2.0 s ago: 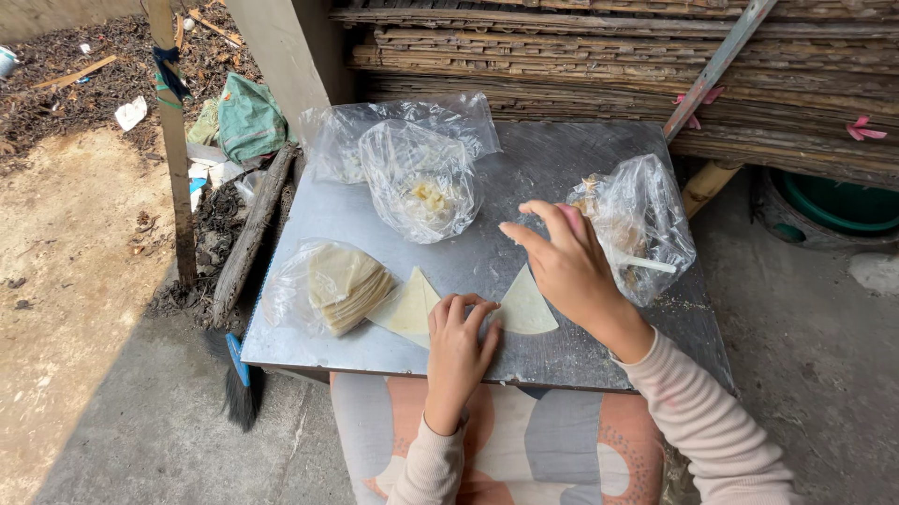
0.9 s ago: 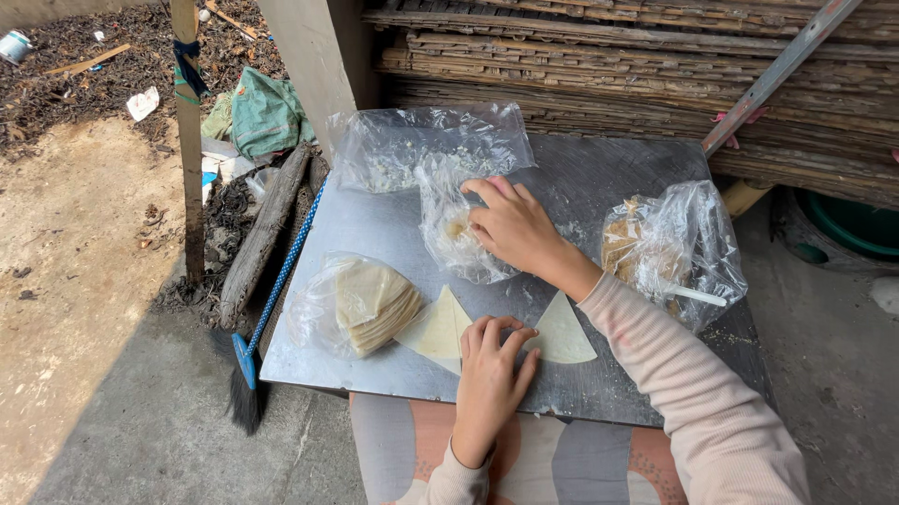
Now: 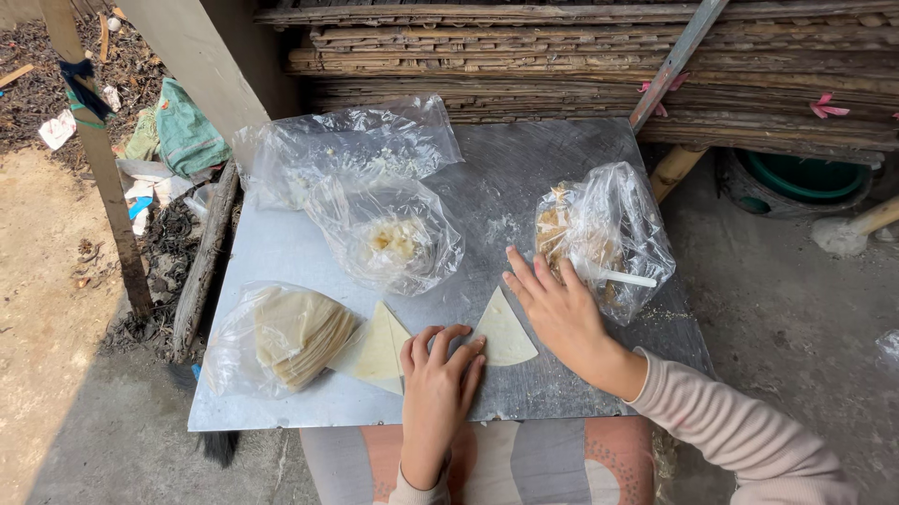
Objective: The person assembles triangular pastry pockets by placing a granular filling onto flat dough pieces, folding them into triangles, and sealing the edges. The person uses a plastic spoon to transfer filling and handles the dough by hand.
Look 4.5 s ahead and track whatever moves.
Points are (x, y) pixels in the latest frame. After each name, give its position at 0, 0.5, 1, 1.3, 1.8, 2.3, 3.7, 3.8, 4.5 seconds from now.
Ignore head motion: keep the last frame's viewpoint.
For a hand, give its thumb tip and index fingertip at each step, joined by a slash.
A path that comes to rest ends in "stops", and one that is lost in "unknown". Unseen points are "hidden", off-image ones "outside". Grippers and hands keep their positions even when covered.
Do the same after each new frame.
white plastic spoon: (618, 276) (618, 276) (618, 276) (618, 276) (618, 276) (608, 271) (626, 304) (585, 325) (521, 337)
right hand: (536, 300)/(510, 270) (545, 294)/(499, 272) (542, 297)/(492, 279) (544, 295)/(496, 285) (505, 309)/(496, 260) (629, 243)/(631, 224) (680, 317)/(664, 309) (634, 328)/(619, 321) (567, 362)/(556, 345)

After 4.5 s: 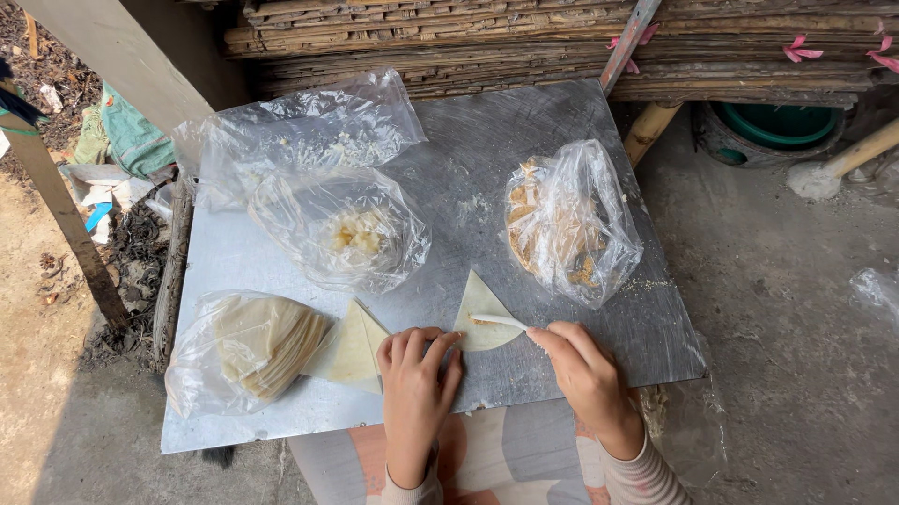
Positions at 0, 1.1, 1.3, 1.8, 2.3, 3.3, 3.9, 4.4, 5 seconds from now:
white plastic spoon: (503, 321) (592, 250) stops
left hand: (455, 354)/(454, 336) (451, 352)/(449, 329) (452, 349)/(452, 336) (478, 361)/(478, 332) (483, 347)/(482, 339) (476, 342)/(475, 335) (465, 329)/(468, 325) (465, 331)/(470, 317) (471, 331)/(472, 311)
right hand: (551, 342)/(539, 326) (548, 336)/(546, 323) (523, 343)/(520, 321) (510, 347)/(503, 321) (499, 360)/(499, 331) (486, 344)/(484, 329) (482, 340)/(480, 327) (483, 337)/(481, 322) (492, 327)/(480, 313)

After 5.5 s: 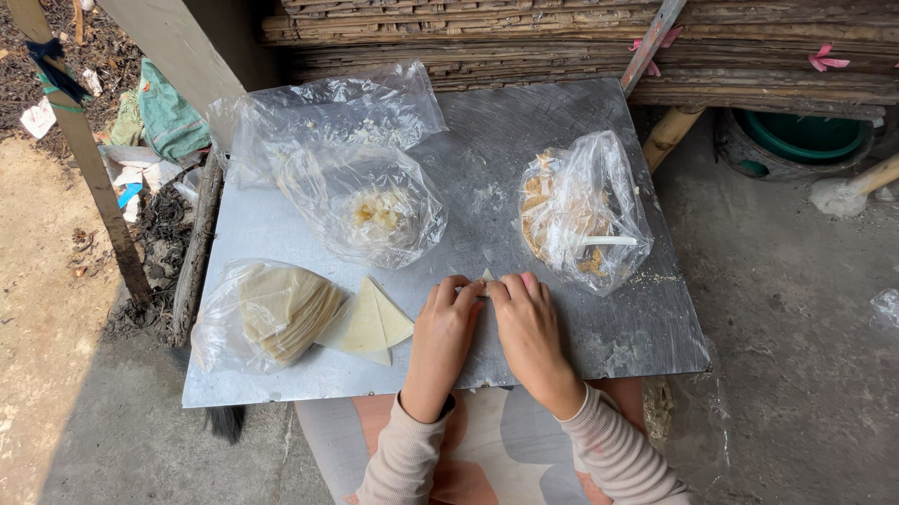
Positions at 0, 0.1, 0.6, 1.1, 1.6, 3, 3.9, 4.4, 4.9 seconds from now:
triangular dough wrapper: (486, 285) (485, 287) (484, 284) (485, 278) (487, 281) (679, 402) hidden hidden hidden
left hand: (478, 306)/(479, 283) (479, 305)/(479, 284) (477, 307)/(480, 280) (477, 307)/(482, 277) (478, 307)/(484, 277) (369, 403)/(378, 383) outside (427, 285)/(412, 256) (425, 277)/(409, 252)
right hand: (500, 302)/(492, 283) (493, 303)/(491, 279) (502, 295)/(491, 279) (495, 290)/(494, 279) (496, 294)/(494, 284) (673, 396)/(696, 376) (730, 409)/(746, 392) (472, 309)/(466, 272) (437, 284)/(439, 242)

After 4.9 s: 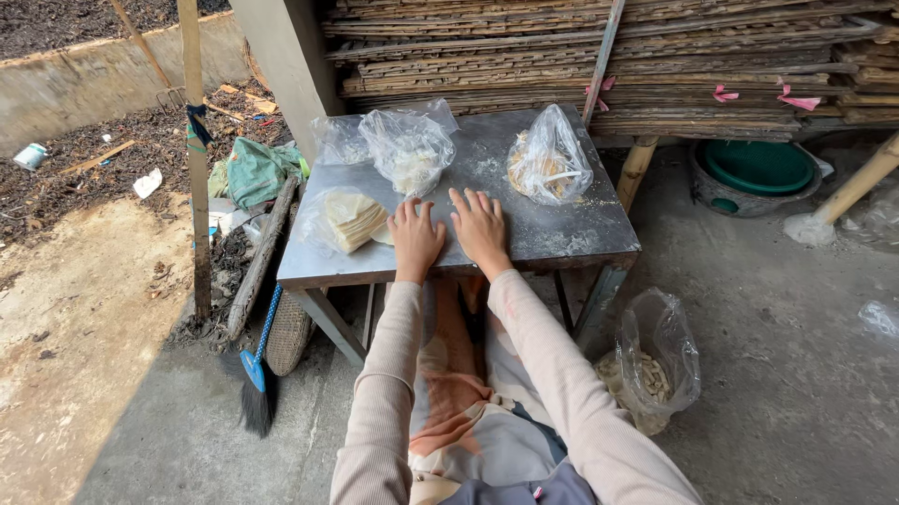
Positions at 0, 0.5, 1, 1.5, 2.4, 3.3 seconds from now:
small metal table: (458, 185) (458, 185) (458, 185) (458, 185) (458, 183) (469, 210)
left hand: (439, 220)/(428, 202) (425, 217)/(416, 213) (427, 217)/(415, 212) (415, 228)/(412, 221) (369, 246)/(379, 240) (393, 288)/(409, 287)
right hand: (446, 210)/(447, 179) (453, 208)/(447, 183) (453, 209)/(447, 190) (458, 212)/(452, 194) (549, 243)/(527, 232) (580, 279)/(558, 273)

